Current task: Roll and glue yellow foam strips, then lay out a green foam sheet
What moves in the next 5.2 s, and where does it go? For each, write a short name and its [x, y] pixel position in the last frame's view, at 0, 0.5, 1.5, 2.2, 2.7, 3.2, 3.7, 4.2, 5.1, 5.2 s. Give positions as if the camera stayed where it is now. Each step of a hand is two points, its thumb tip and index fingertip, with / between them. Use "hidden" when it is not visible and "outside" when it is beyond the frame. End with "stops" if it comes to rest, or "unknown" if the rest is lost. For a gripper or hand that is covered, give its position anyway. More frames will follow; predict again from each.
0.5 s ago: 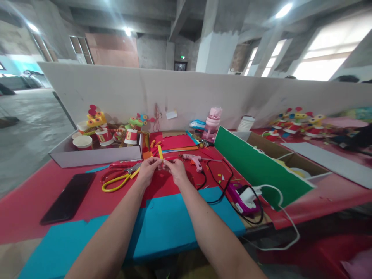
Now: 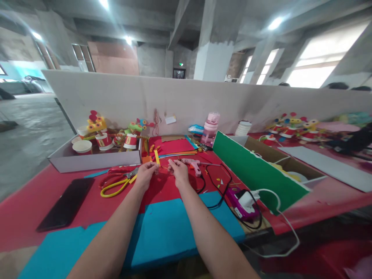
short yellow foam strip: [157, 158] [159, 159] [160, 158] [158, 158] [159, 157] [160, 157] [161, 157] [166, 157] [168, 163] [168, 163]
right hand: [170, 159]/[170, 163] [160, 164]/[164, 166] [163, 162]/[166, 166] [162, 164]/[164, 166] [162, 164]/[164, 164] [163, 163]/[163, 164] [163, 163]/[162, 163] [164, 163]/[164, 165] [160, 165]/[163, 167] [161, 165]/[163, 168]

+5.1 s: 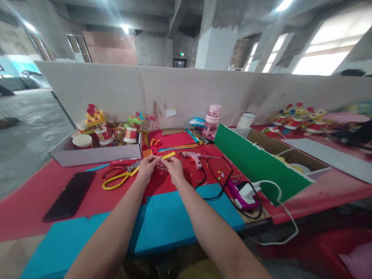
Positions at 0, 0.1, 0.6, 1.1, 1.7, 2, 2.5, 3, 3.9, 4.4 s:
left hand: [162, 157]/[160, 160] [162, 157]/[159, 160] [162, 159]/[160, 161] [161, 158]/[158, 160] [161, 157]/[158, 160] [170, 163]/[167, 165] [159, 155]/[159, 155] [160, 156]/[162, 156] [159, 160]/[161, 159] [158, 157]/[160, 156]
right hand: [160, 158]/[163, 160] [161, 158]/[163, 161] [161, 157]/[163, 160] [171, 152]/[171, 155] [165, 154]/[166, 157] [169, 152]/[168, 154] [169, 151]/[168, 155] [164, 155]/[162, 157] stops

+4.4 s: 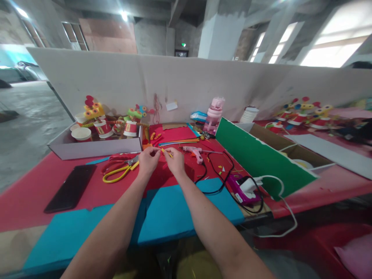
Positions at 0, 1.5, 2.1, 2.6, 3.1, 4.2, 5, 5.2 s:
short yellow foam strip: [167, 153] [167, 153] [163, 151] [162, 151] [160, 154] [176, 150] [172, 145] [171, 147]
left hand: [159, 151]/[161, 150] [160, 152]/[163, 152] [153, 150]/[156, 151] [159, 147]/[159, 148] [158, 149]/[158, 155] [165, 157]/[167, 153] [168, 156]/[166, 155] [167, 154]/[165, 153]
right hand: [165, 151]/[163, 152] [165, 151]/[162, 153] [163, 150]/[162, 153] [163, 150]/[162, 154] [160, 152]/[161, 158] [174, 148]/[175, 148] [166, 148]/[166, 148] [164, 149]/[164, 147]

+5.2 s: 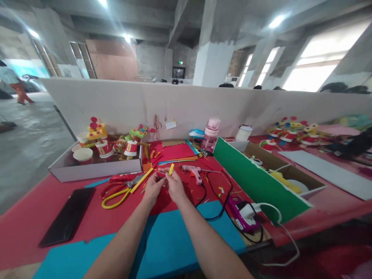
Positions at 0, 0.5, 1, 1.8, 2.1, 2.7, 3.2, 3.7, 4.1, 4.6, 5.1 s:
short yellow foam strip: [171, 170] [166, 167] [165, 168] [167, 170] [169, 172] [169, 171] [169, 172] [170, 172] [170, 173] [170, 174] [159, 178]
left hand: [167, 178]/[166, 176] [163, 175]/[161, 174] [161, 173]/[160, 174] [162, 174]/[159, 178] [163, 174]/[159, 179] [164, 176]/[161, 177] stops

